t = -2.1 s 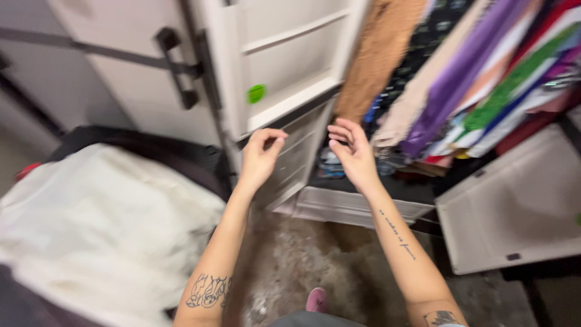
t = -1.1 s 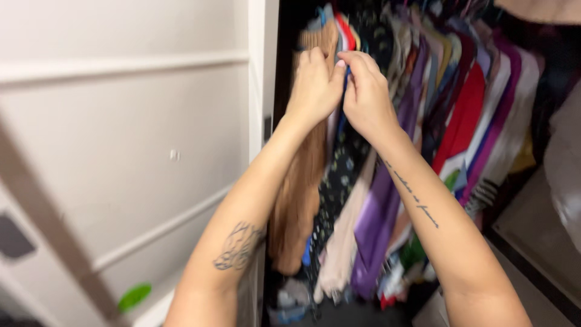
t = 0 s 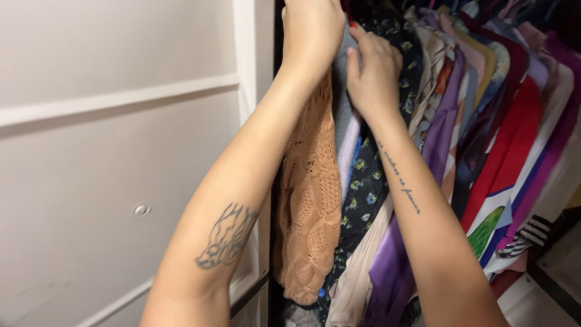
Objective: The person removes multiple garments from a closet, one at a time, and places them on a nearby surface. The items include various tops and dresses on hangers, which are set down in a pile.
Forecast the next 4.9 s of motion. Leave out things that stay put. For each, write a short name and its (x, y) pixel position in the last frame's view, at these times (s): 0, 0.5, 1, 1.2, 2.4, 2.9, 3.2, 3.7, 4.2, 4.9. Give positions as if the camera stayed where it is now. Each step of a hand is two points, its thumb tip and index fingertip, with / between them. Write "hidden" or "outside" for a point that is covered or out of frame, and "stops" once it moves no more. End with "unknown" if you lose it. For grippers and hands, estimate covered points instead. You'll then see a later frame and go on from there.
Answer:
tan cable-knit sweater on blue hanger: (310, 177) (273, 270) outside outside outside outside outside outside outside outside
left hand: outside/(326, 4) (285, 87)/(275, 105) outside outside unknown
right hand: (353, 52)/(354, 32) (327, 99)/(343, 58) (259, 184)/(267, 153) (196, 256)/(199, 253) outside outside outside outside outside outside

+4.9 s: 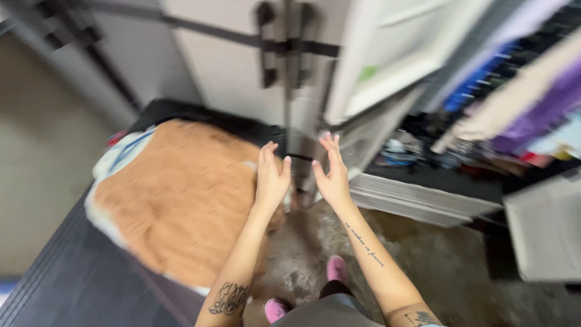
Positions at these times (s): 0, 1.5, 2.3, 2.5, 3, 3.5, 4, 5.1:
gray sweater on black hanger: (472, 50) outside outside outside (516, 58) (385, 180) (206, 231) (161, 196)
left hand: (286, 159)/(274, 145) outside outside outside outside (348, 125)/(340, 118) (103, 232)/(97, 214) (46, 211)/(46, 219)
right hand: (317, 165)/(321, 140) outside outside outside outside (419, 76)/(420, 61) (238, 139)/(241, 120) (133, 110)/(138, 109)

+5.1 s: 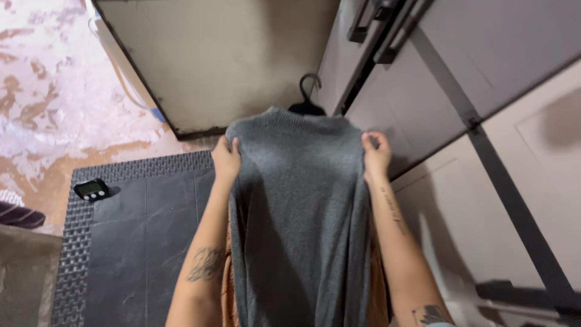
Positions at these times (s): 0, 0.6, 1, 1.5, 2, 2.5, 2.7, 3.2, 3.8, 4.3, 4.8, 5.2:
gray sweater on black hanger: (300, 218) (299, 226) (295, 229) (326, 229) stops
left hand: (236, 140)/(230, 143) (248, 164)/(232, 160) (252, 162)/(238, 155) (325, 209)/(323, 197) outside unknown
right hand: (364, 134)/(366, 136) (342, 153)/(345, 151) (352, 175)/(362, 165) (393, 272)/(411, 254) outside unknown

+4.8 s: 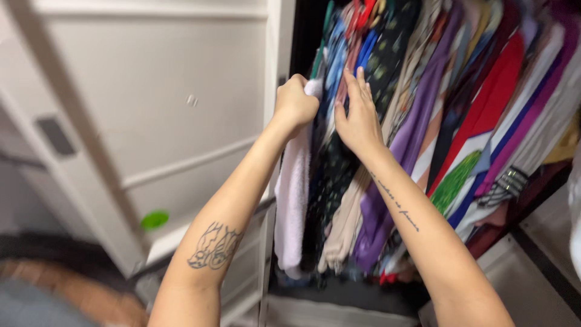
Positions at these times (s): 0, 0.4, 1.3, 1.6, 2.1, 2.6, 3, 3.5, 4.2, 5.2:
pale lilac fuzzy sweater on green hanger: (294, 177) (251, 262) outside outside outside outside outside outside stops
left hand: (308, 99)/(308, 87) (240, 202)/(240, 185) outside outside outside outside outside outside outside (299, 153)/(301, 150)
right hand: (339, 104)/(348, 69) (286, 159)/(291, 130) outside outside outside outside outside outside (37, 313)/(50, 285) (347, 182)/(351, 159)

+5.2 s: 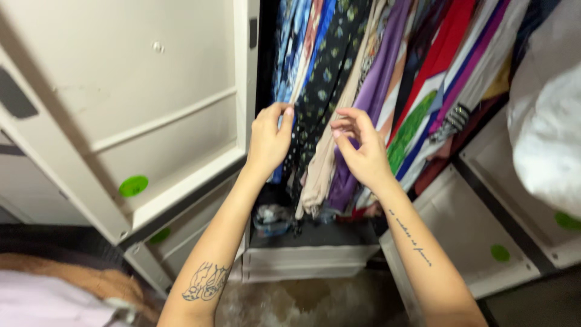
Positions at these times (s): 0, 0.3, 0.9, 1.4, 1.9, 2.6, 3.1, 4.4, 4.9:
blue floral garment on coral hanger: (287, 55) (287, 55) (270, 73) (262, 76) (259, 148) (196, 297) outside outside outside
left hand: (289, 110)/(290, 108) (292, 13)/(299, 18) outside outside outside/(281, 11) (131, 215)/(147, 187) outside outside outside
right hand: (336, 134)/(339, 112) (325, 54)/(326, 30) outside outside (288, 12)/(271, 10) (202, 189)/(198, 182) outside outside outside

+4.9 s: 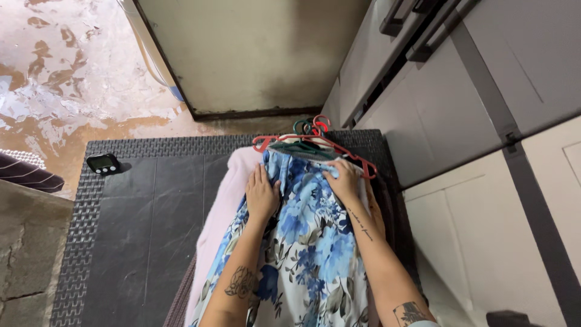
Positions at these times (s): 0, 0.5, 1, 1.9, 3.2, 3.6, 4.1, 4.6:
blue floral garment on coral hanger: (300, 241) (304, 259) stops
left hand: (279, 182)/(261, 165) (278, 195)/(262, 178) (347, 300)/(344, 271) outside unknown
right hand: (324, 174)/(329, 165) (348, 204)/(355, 194) outside unknown

